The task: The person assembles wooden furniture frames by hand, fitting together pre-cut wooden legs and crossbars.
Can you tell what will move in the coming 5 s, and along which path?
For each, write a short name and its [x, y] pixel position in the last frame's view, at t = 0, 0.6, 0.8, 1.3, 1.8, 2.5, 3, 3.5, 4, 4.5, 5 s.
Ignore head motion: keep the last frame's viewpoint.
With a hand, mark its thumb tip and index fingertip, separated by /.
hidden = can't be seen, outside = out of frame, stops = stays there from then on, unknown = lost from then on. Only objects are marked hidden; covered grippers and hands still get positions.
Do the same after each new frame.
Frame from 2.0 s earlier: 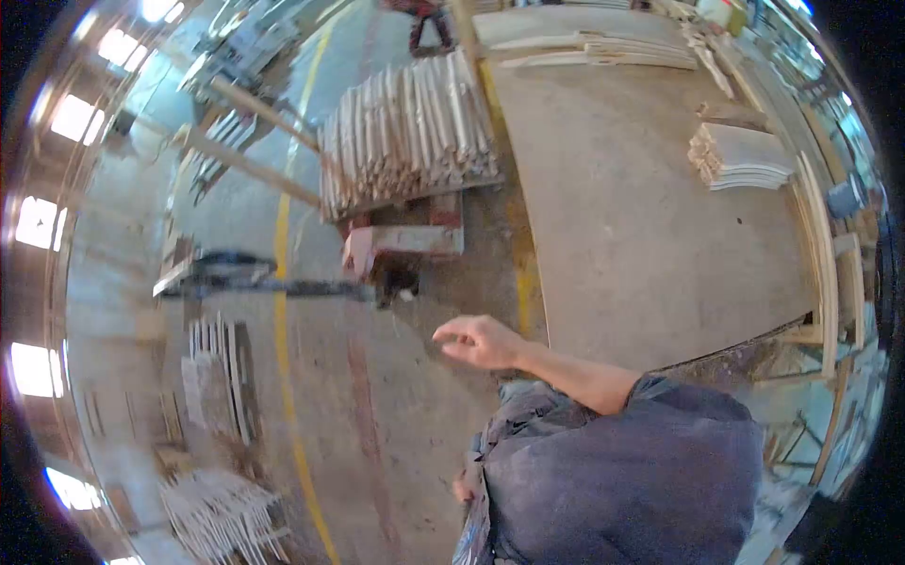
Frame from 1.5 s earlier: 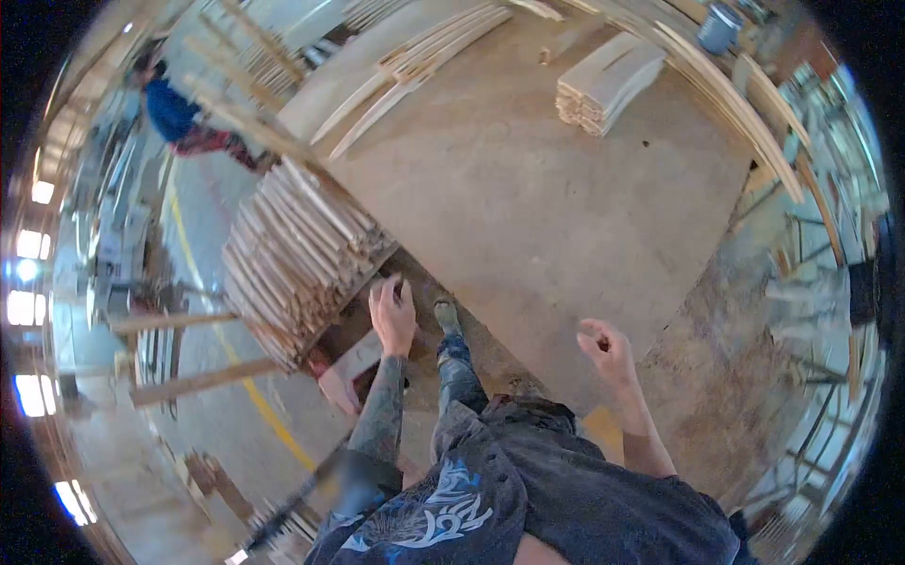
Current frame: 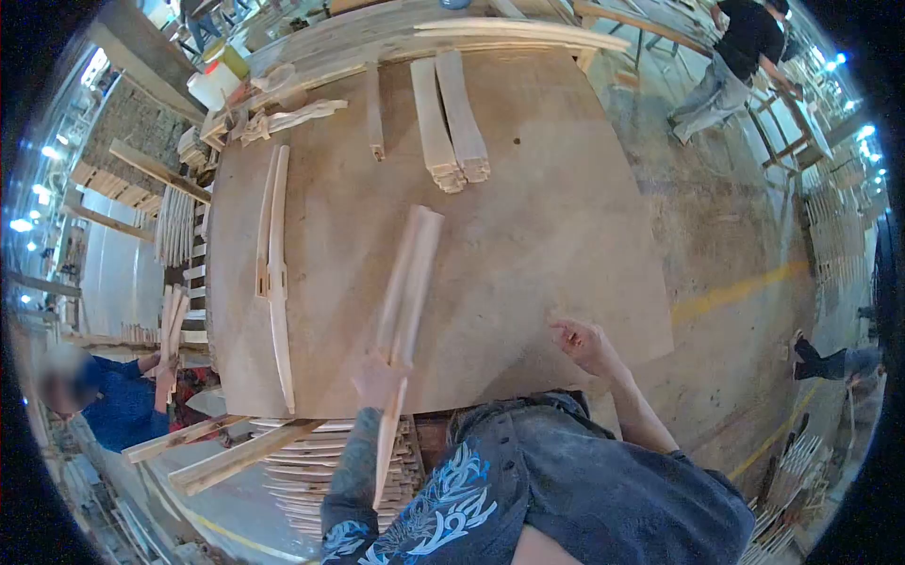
long tapered wooden leg: [402, 362] [535, 333] [530, 335] [532, 334] [532, 334] [531, 336] [520, 338] [534, 332] stops
short slotted wooden leg: [402, 282] [600, 302] [598, 301] [605, 302] [605, 302] [605, 302] [605, 302] [605, 302] [605, 302] [615, 298] [658, 230]
curved wooden crossbar: [461, 113] [461, 113] [459, 110] [476, 116] [532, 159] [600, 253] [583, 324] [553, 334] [486, 305] [510, 307] [509, 292]
left hand: [410, 368]/[375, 350] [565, 339]/[566, 303] [569, 337]/[564, 301] [507, 247]/[475, 219] [570, 216]/[567, 198] [523, 351]/[502, 326] [522, 353]/[503, 327] [584, 338]/[573, 308] [553, 314]/[540, 294] [534, 308]/[510, 277] [527, 282]/[502, 244]
right hand: [557, 339]/[553, 325] [527, 224]/[528, 202] [478, 173]/[476, 140] [505, 166]/[496, 139] [625, 218]/[614, 176] [548, 323]/[549, 308] [540, 346]/[539, 325] [543, 342]/[530, 318] [551, 329]/[541, 317] [578, 317]/[568, 302] [644, 246]/[633, 205]

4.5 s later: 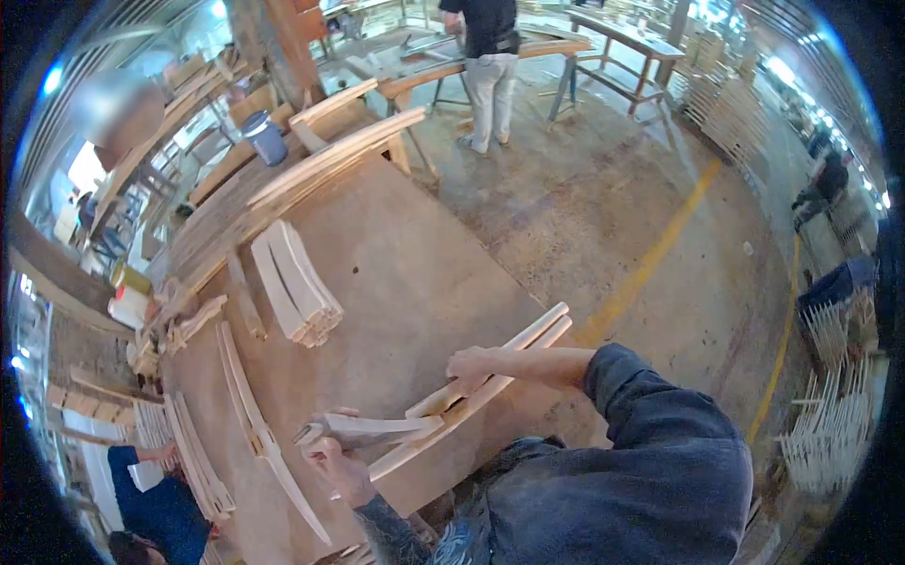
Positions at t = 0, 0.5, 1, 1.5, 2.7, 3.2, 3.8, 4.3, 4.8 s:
long tapered wooden leg: [450, 418] [450, 418] [450, 418] [450, 418] [450, 418] [450, 418] [450, 418] [439, 426] [407, 374]
short slotted wooden leg: [495, 359] [416, 322] [385, 344] [378, 342] [486, 245] [377, 387] [374, 411] [419, 450] [715, 183]
curved wooden crossbar: [368, 429] [351, 450] [340, 479] [346, 484] [416, 469] [348, 486] [355, 504] [386, 467] [582, 251]
left hand: [328, 442]/[321, 421] [320, 424]/[294, 405] [323, 432]/[288, 403] [328, 437]/[319, 413] [366, 412]/[331, 361] [318, 449]/[288, 421] [327, 470]/[309, 459] [406, 459]/[429, 449] [444, 446]/[409, 371]
right hand: [468, 395]/[455, 385] [399, 349]/[376, 319] [379, 376]/[332, 342] [371, 359]/[302, 382] [374, 369]/[356, 365] [348, 407]/[289, 406] [250, 505]/[203, 457] [344, 498]/[329, 491] [683, 88]/[666, 60]

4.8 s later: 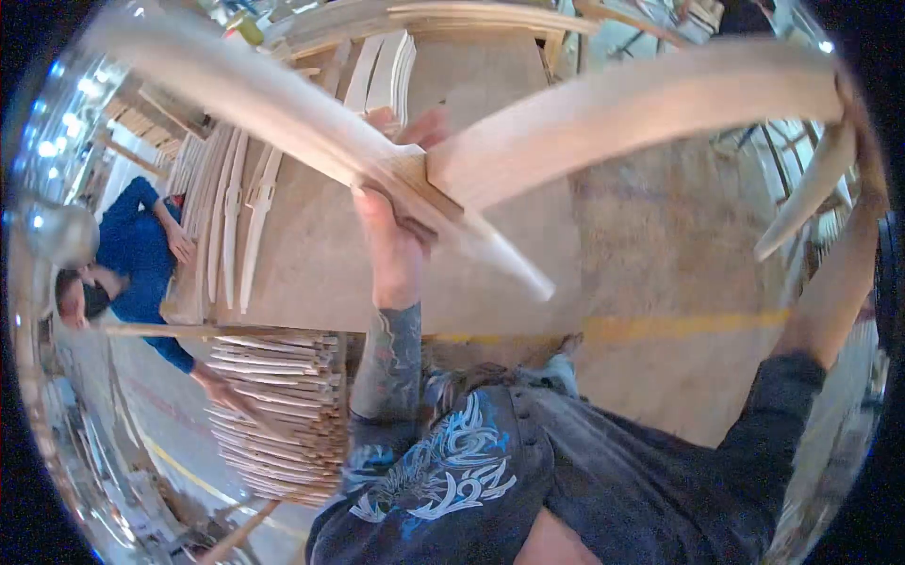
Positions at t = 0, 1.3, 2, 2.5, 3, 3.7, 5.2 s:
long tapered wooden leg: [403, 181] [531, 43] [461, 7] [501, 17] [492, 24] [484, 28] hidden
short slotted wooden leg: [820, 177] [689, 27] outside outside outside outside hidden
curved wooden crossbar: [622, 106] [623, 6] outside outside outside outside hidden
left hand: [336, 191]/[381, 128] outside outside outside outside outside/[456, 0] [666, 272]/[655, 286]

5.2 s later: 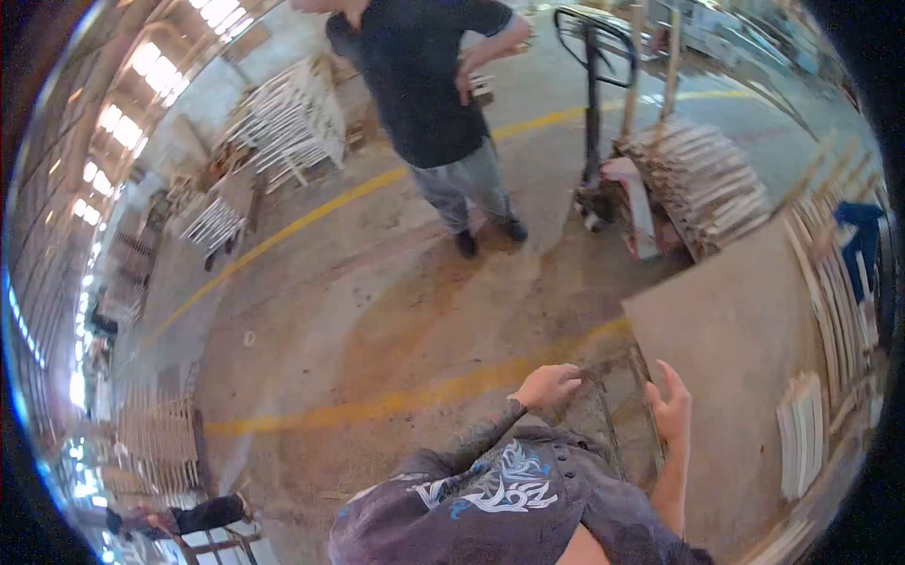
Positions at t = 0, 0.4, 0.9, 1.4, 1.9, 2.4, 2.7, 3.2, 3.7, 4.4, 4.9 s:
long tapered wooden leg: [813, 297] [813, 297] [813, 297] [813, 297] [813, 297] [816, 328] [795, 281] [741, 276] [750, 284] [768, 275] [769, 265]
short slotted wooden leg: hidden hidden hidden [832, 331] [832, 331] [834, 356] [818, 320] [732, 320] stops
curved wooden crossbar: hidden hidden [803, 439] [803, 439] [803, 439] [803, 439] [803, 439] [803, 439] [804, 439] [814, 443] [816, 366]
left hand: [575, 384]/[573, 371] [508, 330]/[502, 323] [556, 204]/[553, 200] [699, 187]/[700, 189] [802, 295]/[811, 296] [818, 341]/[828, 337] [802, 300]/[809, 303] [730, 291]/[742, 314] [734, 296]/[750, 324] [771, 283]/[776, 288] [811, 310]/[817, 322]
right hand: [654, 387]/[666, 365] [600, 322]/[595, 304] [638, 211]/[645, 204] [703, 207]/[712, 216] [722, 272]/[727, 290] [742, 273]/[737, 291] [753, 282]/[750, 301] [781, 332]/[783, 346] [805, 383]/[809, 405] [822, 414]/[825, 417] [856, 329]/[858, 342]

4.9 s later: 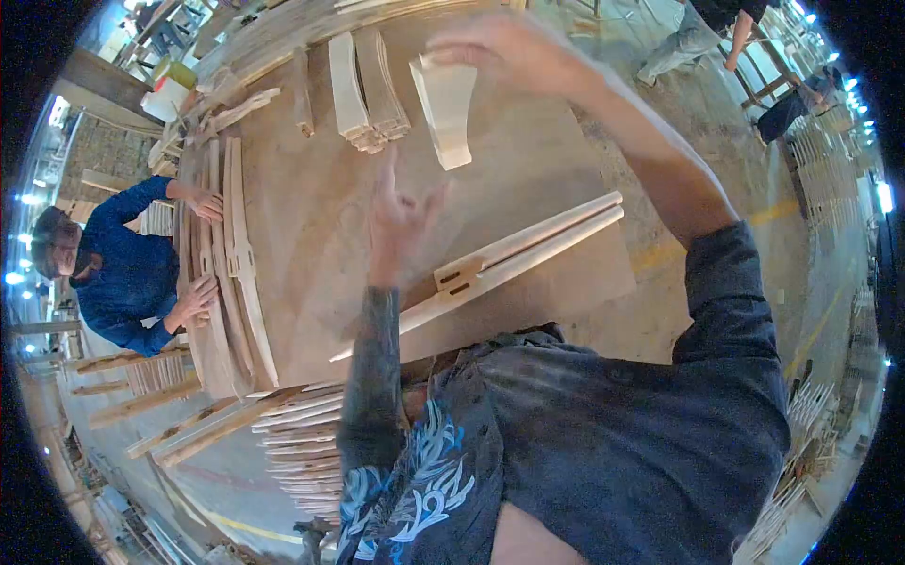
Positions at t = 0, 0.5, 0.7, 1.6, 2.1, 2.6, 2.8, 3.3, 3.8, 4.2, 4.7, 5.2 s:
long tapered wooden leg: [460, 294] [460, 294] [460, 294] [447, 311] [459, 308] stops
short slotted wooden leg: [530, 236] [530, 236] [530, 236] [530, 236] [531, 237] [495, 188] [488, 197] [490, 198] [475, 187] [472, 179] [494, 168] [473, 229]
curved wooden crossbar: [447, 106] [456, 141] [476, 152] [438, 232] [420, 270] [415, 260] [416, 259] [417, 256] [419, 256] [421, 255] [424, 249] [415, 267]
left hand: [440, 181]/[408, 166] [451, 152]/[444, 142] [428, 247]/[396, 229] [457, 314]/[419, 289] [419, 298]/[396, 265] [393, 270]/[377, 242] [385, 264]/[375, 235] [389, 266]/[374, 233] [394, 277]/[380, 244] [389, 271]/[379, 241] [232, 211]/[261, 151] [306, 234]/[278, 179]
right hand: [447, 55]/[435, 41] [451, 214]/[445, 191] [463, 236]/[456, 220] [447, 305]/[439, 285] [516, 245]/[493, 225] [486, 219]/[478, 165] [486, 237]/[452, 168] [480, 229]/[424, 155] [482, 202]/[396, 156] [499, 193]/[409, 148] [510, 162]/[411, 164] [414, 248]/[325, 232]

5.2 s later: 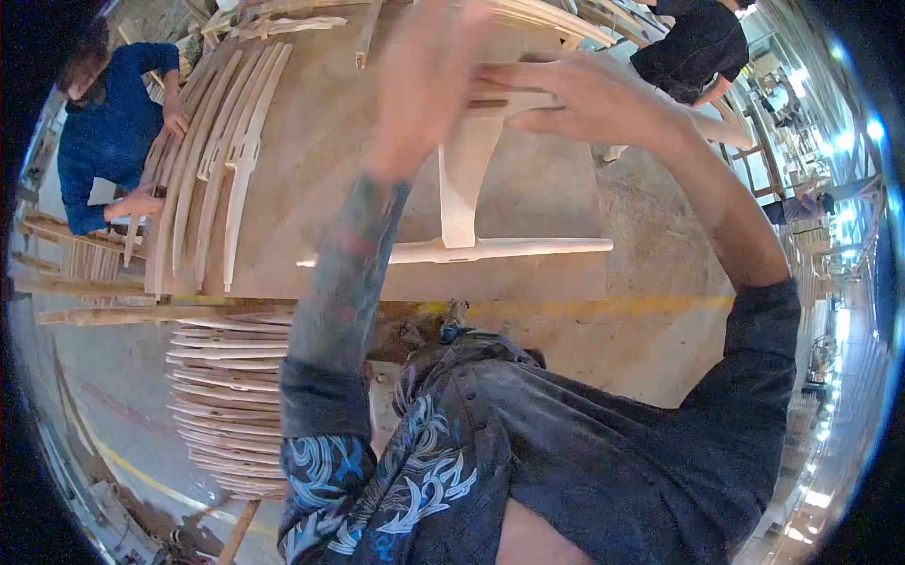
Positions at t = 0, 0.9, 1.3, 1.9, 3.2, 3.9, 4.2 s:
long tapered wooden leg: [458, 251] [480, 233] [706, 167] [714, 125] outside [512, 11] [512, 10]
short slotted wooden leg: [601, 107] [681, 191] [785, 252] [790, 218] outside outside outside
curved wooden crossbar: [464, 177] [726, 178] [758, 184] [763, 160] outside outside outside
left hand: [481, 57]/[474, 18] [429, 206]/[426, 206] [672, 132]/[647, 134] [724, 106]/[718, 116] outside outside outside
right hand: [530, 120]/[478, 71] [748, 217]/[755, 189] [807, 232]/[814, 214] [787, 196]/[788, 188] outside outside outside

